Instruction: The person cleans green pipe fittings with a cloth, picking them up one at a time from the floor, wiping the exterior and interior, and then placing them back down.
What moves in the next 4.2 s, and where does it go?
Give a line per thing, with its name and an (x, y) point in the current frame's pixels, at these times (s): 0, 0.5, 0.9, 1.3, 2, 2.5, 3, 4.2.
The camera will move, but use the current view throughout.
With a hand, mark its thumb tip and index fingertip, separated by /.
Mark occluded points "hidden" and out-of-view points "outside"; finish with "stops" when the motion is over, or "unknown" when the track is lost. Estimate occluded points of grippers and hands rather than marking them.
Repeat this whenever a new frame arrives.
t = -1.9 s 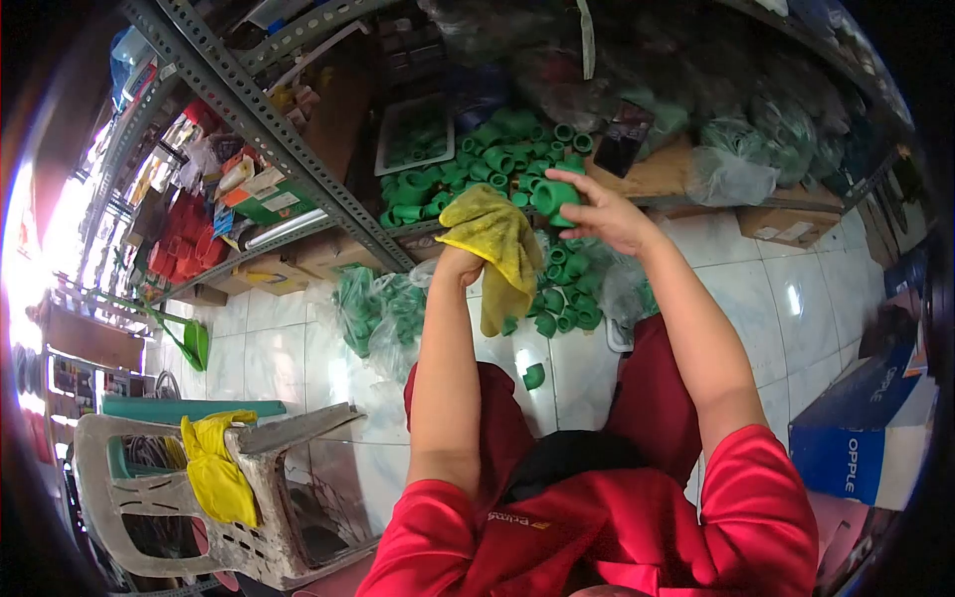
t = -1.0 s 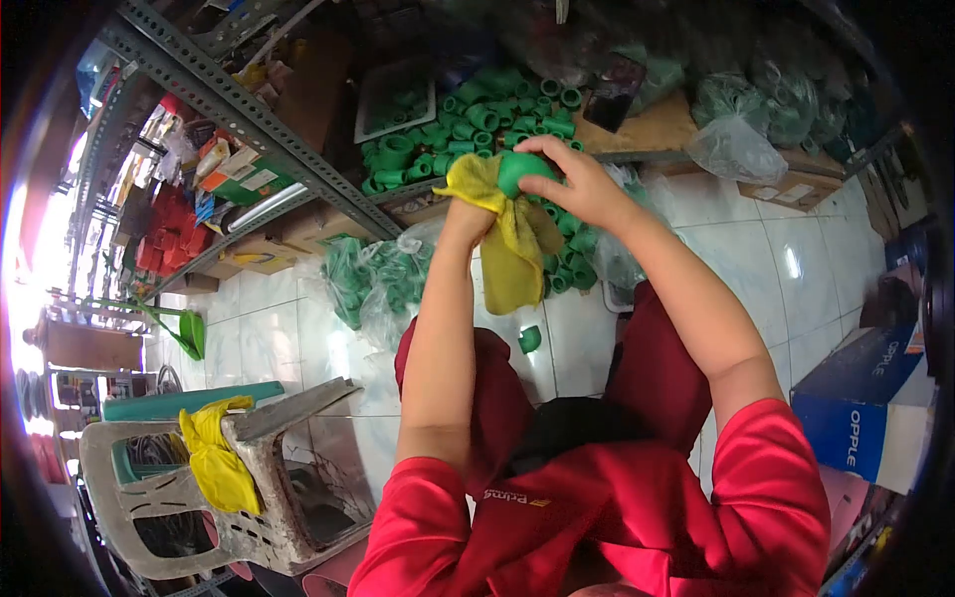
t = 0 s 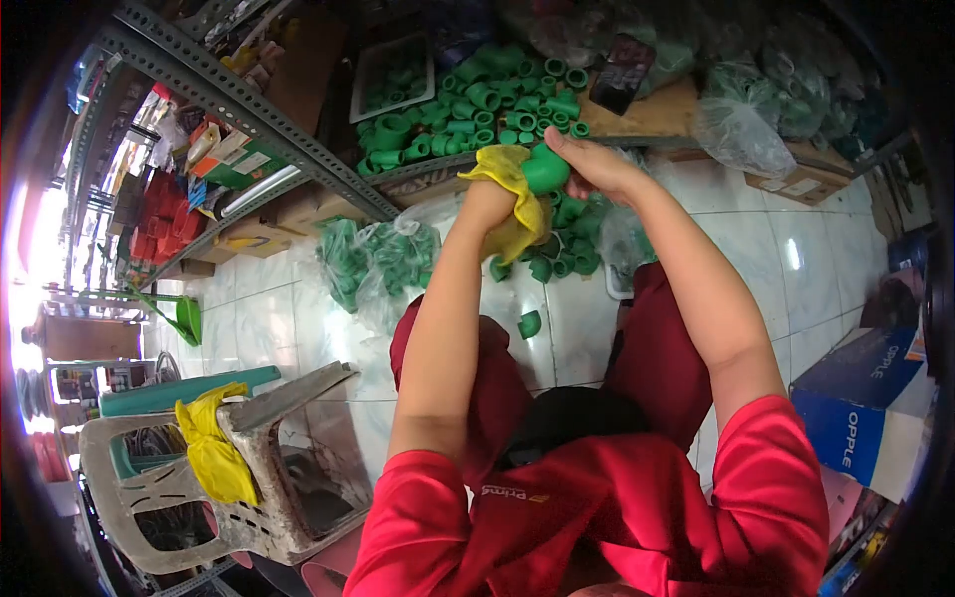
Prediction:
yellow cleaning cloth: (513, 200) (502, 222) (504, 207) (512, 200) (375, 183) (324, 194) (319, 193) (289, 211)
green pipe elbow fitting: (545, 170) (532, 183) (528, 165) (545, 173) (537, 166) (564, 229) hidden hidden
green pipe elbow fitting: (540, 269) (540, 269) (540, 269) (540, 269) (540, 269) (540, 269) (540, 269) (501, 267)
left hand: (526, 176)/(523, 157) (513, 177)/(512, 160) (514, 170)/(516, 161) (522, 176)/(519, 161) (321, 161)/(335, 143) (279, 177)/(283, 165) (275, 181)/(283, 164) (258, 201)/(261, 186)
right hand: (544, 139)/(543, 156) (536, 164)/(558, 197) (533, 179)/(517, 138) (536, 152)/(541, 169) (557, 168)/(537, 152) (558, 239)/(564, 222) (547, 232)/(559, 225) (497, 243)/(492, 227)

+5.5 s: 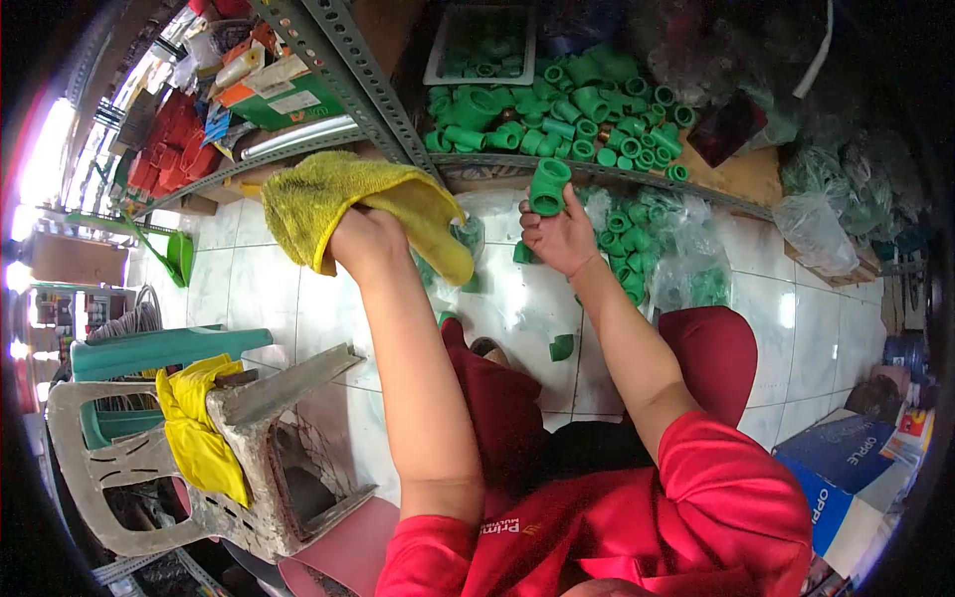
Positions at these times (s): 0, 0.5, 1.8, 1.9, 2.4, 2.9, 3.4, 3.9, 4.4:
yellow cleaning cloth: (366, 197) (362, 199) (362, 189) (365, 190) (374, 186) (577, 188) (708, 255) (638, 212) (657, 211)
green pipe elbow fitting: (548, 187) (538, 204) (543, 258) (543, 258) (543, 258) hidden hidden hidden hidden
green pipe elbow fitting: (561, 348) (561, 348) (561, 348) (558, 350) (538, 194) (647, 149) (731, 192) (633, 129) hidden
left hand: (305, 179)/(316, 159) (306, 179)/(305, 160) (310, 167)/(307, 147) (306, 170)/(310, 147) (312, 161)/(329, 135) (547, 134)/(590, 122) (687, 179)/(720, 177) (598, 123)/(645, 129) (657, 171)/(670, 171)
right hand: (569, 186)/(534, 193) (554, 205)/(541, 210) (546, 337)/(564, 336) (548, 342)/(563, 343) (555, 208)/(551, 178) (660, 174)/(655, 116) (775, 198)/(752, 132) (676, 200)/(649, 196) (678, 193)/(667, 166)

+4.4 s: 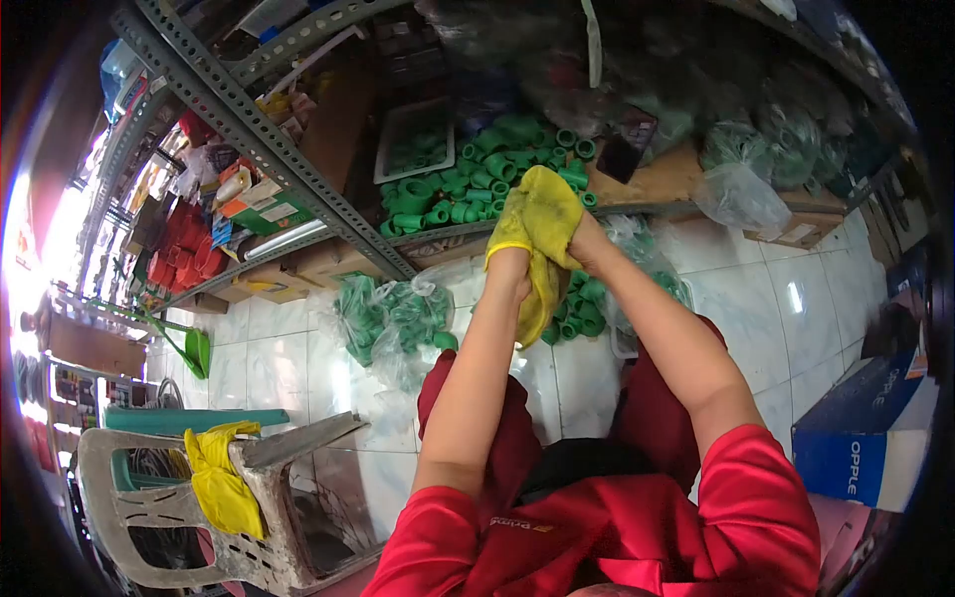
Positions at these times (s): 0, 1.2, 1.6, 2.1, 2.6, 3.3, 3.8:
yellow cleaning cloth: (536, 234) (553, 243) (547, 237) (541, 238) (536, 243) (540, 233) (503, 241)
green pipe elbow fitting: hidden (537, 210) (544, 219) (543, 216) (531, 191) (496, 193) (531, 201)
left hand: (520, 203)/(539, 199) (517, 199)/(535, 193) (528, 201)/(539, 192) (541, 206)/(540, 196) (509, 198)/(525, 190) (483, 189)/(519, 183) (501, 200)/(501, 190)
right hand: (545, 214)/(538, 197) (564, 189)/(548, 188) (559, 201)/(544, 194) (553, 200)/(538, 190) (539, 214)/(532, 203) (602, 193)/(602, 187) (541, 219)/(537, 184)

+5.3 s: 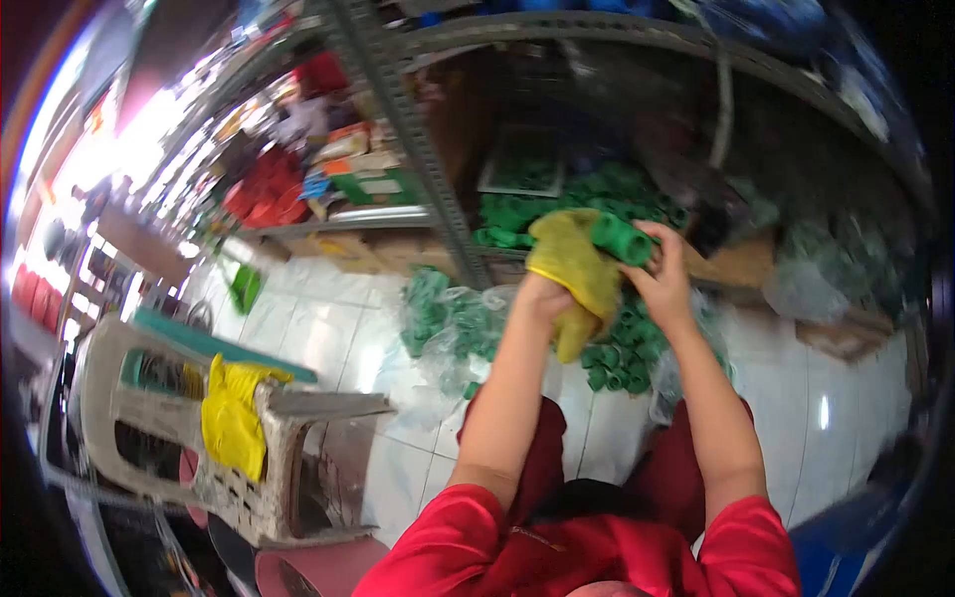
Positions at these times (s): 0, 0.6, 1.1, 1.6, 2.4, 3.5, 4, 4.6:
yellow cleaning cloth: (573, 272) (585, 279) (573, 269) (592, 279) (612, 276) (616, 280) (619, 265) (624, 284)
green pipe elbow fitting: (622, 240) (622, 266) (625, 255) hidden hidden (647, 285) (620, 232) (650, 255)
left hand: (571, 229)/(597, 225) (592, 234)/(597, 229) (580, 230)/(589, 224) (585, 232)/(598, 227) (611, 248)/(609, 232) (619, 279)/(614, 255) (588, 233)/(594, 225) (633, 263)/(633, 251)
right hand: (626, 267)/(643, 231) (609, 277)/(617, 246) (643, 255)/(639, 246) (627, 272)/(612, 275) (643, 259)/(631, 251) (659, 244)/(651, 240) (671, 237)/(648, 229) (668, 241)/(660, 236)

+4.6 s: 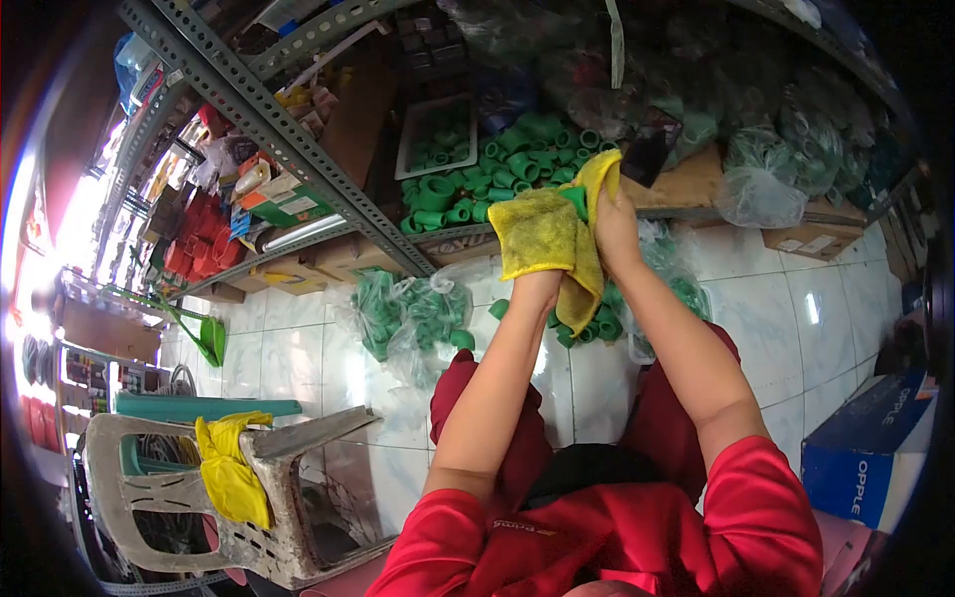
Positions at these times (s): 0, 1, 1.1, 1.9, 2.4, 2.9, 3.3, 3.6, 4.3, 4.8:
yellow cleaning cloth: (554, 239) (544, 243) (544, 243) (544, 239) (548, 259) (528, 244) (518, 236) (529, 238) (563, 258) (520, 251)
green pipe elbow fitting: (575, 201) (548, 193) (549, 196) (568, 209) (554, 205) (572, 180) (564, 181) (568, 176) (594, 206) (530, 228)
left hand: (555, 215)/(554, 201) (519, 208)/(534, 201) (519, 206)/(534, 199) (549, 222)/(543, 207) (517, 202)/(542, 196) (487, 197)/(511, 189) (513, 208)/(518, 196) (514, 204)/(528, 196) (570, 233)/(564, 213) (520, 207)/(540, 201)
right hand: (592, 181)/(583, 177) (558, 208)/(565, 183) (559, 208)/(563, 184) (588, 176)/(585, 181) (585, 226)/(562, 161) (588, 194)/(583, 156) (577, 194)/(576, 164) (582, 196)/(581, 156) (578, 206)/(592, 201) (546, 246)/(540, 214)

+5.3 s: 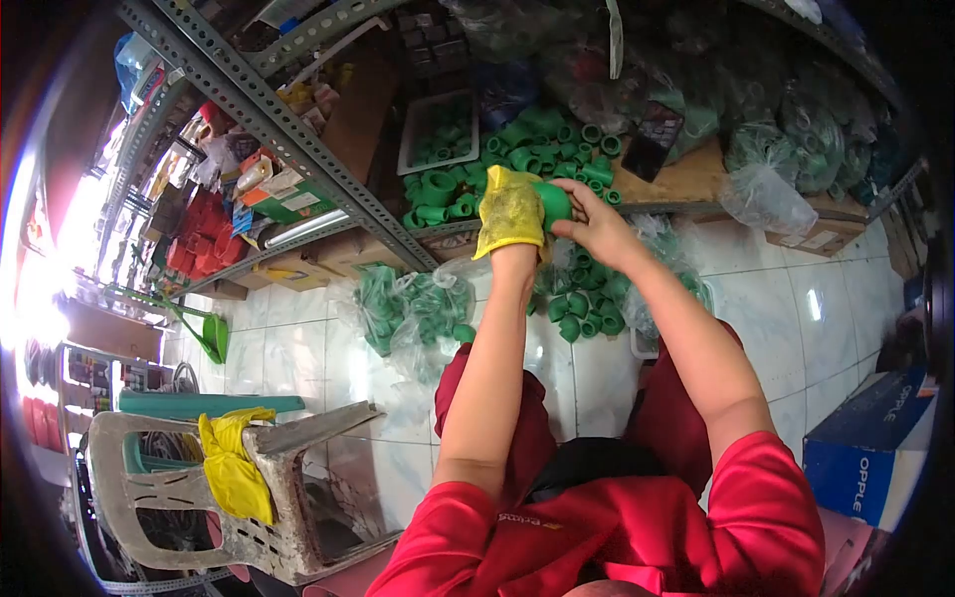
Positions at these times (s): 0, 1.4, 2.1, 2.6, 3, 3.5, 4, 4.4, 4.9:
yellow cleaning cloth: (512, 215) (522, 224) (533, 240) (520, 234) (538, 235) (511, 224) (516, 224) (535, 228) (529, 212)
green pipe elbow fitting: (552, 204) (563, 204) (548, 191) (544, 204) (583, 166) (568, 191) (552, 199) (578, 219) (558, 195)
left hand: (525, 203)/(524, 193) (539, 207)/(530, 192) (524, 198)/(525, 189) (518, 195)/(532, 189) (509, 191)/(530, 182) (506, 195)/(521, 188) (530, 203)/(530, 189) (559, 208)/(556, 184) (546, 200)/(539, 180)
right hand: (556, 219)/(548, 199) (580, 189)/(560, 209) (568, 205)/(558, 181) (552, 225)/(546, 178) (607, 160)/(581, 159) (591, 170)/(561, 179) (552, 220)/(540, 173) (565, 184)/(558, 195) (550, 219)/(549, 184)

